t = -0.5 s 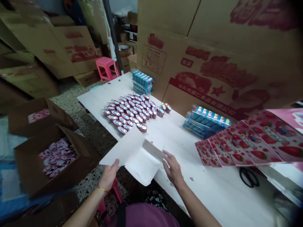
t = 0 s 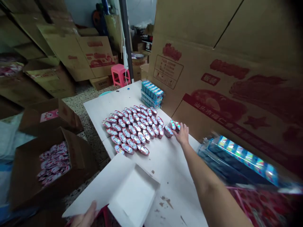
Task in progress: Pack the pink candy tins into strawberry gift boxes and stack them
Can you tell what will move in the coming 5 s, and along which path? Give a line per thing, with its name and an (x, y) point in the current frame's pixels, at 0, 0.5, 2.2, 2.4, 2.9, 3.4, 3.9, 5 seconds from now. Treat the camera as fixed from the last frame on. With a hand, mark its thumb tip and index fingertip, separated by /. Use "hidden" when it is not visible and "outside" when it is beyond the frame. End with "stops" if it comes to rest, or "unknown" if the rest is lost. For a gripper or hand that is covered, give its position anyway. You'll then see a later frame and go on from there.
pink strawberry gift box: (130, 191) (135, 188) (133, 187) (131, 189) (128, 193) (133, 192) (133, 189) (125, 195)
pair of pink oval candy tins: (175, 126) (178, 134) (141, 178) stops
pair of pink oval candy tins: (168, 131) (168, 131) (165, 139) (166, 144) (146, 206) (153, 197) stops
pair of pink oval candy tins: hidden hidden hidden hidden hidden (152, 133) (150, 130) (117, 202)
left hand: (99, 200)/(103, 200) (104, 194)/(104, 205) (107, 180)/(109, 180) (108, 177)/(110, 176) (108, 181)/(114, 175) (109, 183)/(113, 182) (109, 186)/(111, 191) (108, 182)/(115, 174)
right hand: (172, 129)/(181, 123) (176, 133)/(178, 129) (163, 143)/(167, 132) (166, 148)/(171, 137) (151, 215)/(137, 202) (157, 167)/(157, 154) (150, 133)/(149, 128) (125, 208)/(109, 195)

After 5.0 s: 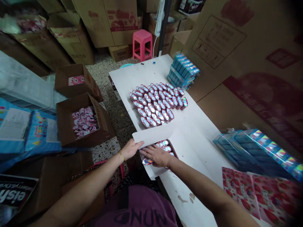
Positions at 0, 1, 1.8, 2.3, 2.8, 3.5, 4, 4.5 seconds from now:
pink strawberry gift box: (157, 153) (161, 150) (169, 153) (168, 155) (168, 155) (169, 153) stops
pair of pink oval candy tins: (147, 157) (161, 149) stops
pair of pink oval candy tins: (182, 102) (181, 100) (193, 162) (159, 165) (157, 164) (158, 163) (161, 160) (161, 160)
left hand: (145, 141)/(147, 138) (143, 144)/(144, 151) (162, 136)/(161, 136) (161, 135)/(161, 136) (156, 141)/(155, 133) (156, 151)/(155, 146) (154, 149)/(154, 142) (156, 149)/(160, 143)
right hand: (150, 163)/(139, 152) (174, 104)/(180, 96) (191, 166)/(194, 152) (161, 175)/(153, 161) (164, 170)/(165, 157) (162, 168)/(159, 164) (169, 164)/(167, 154) (182, 158)/(179, 150)

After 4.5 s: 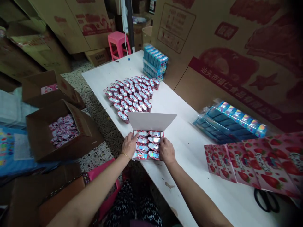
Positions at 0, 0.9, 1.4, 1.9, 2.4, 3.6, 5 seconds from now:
pink strawberry gift box: (148, 141) (150, 141) (150, 139) (149, 142) (148, 143) (148, 146) (149, 148)
left hand: (135, 140)/(139, 134) (165, 136)/(164, 137) (165, 140)/(164, 134) (135, 137)/(136, 133) (135, 139)/(134, 130) (139, 161)/(142, 145) (132, 159)/(131, 162)
right hand: (162, 144)/(159, 137) (165, 156)/(163, 149) (162, 157)/(162, 150) (162, 147)/(161, 143) (164, 139)/(158, 131) (155, 162)/(150, 148) (165, 162)/(164, 165)

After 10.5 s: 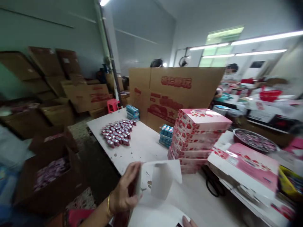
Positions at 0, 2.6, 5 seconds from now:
pink strawberry gift box: (156, 192) (171, 199) hidden
left hand: (138, 193)/(141, 164) (160, 207)/(151, 180) unknown

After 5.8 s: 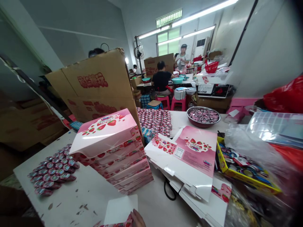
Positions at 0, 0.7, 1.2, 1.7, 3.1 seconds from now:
pink strawberry gift box: hidden (112, 224) outside outside outside

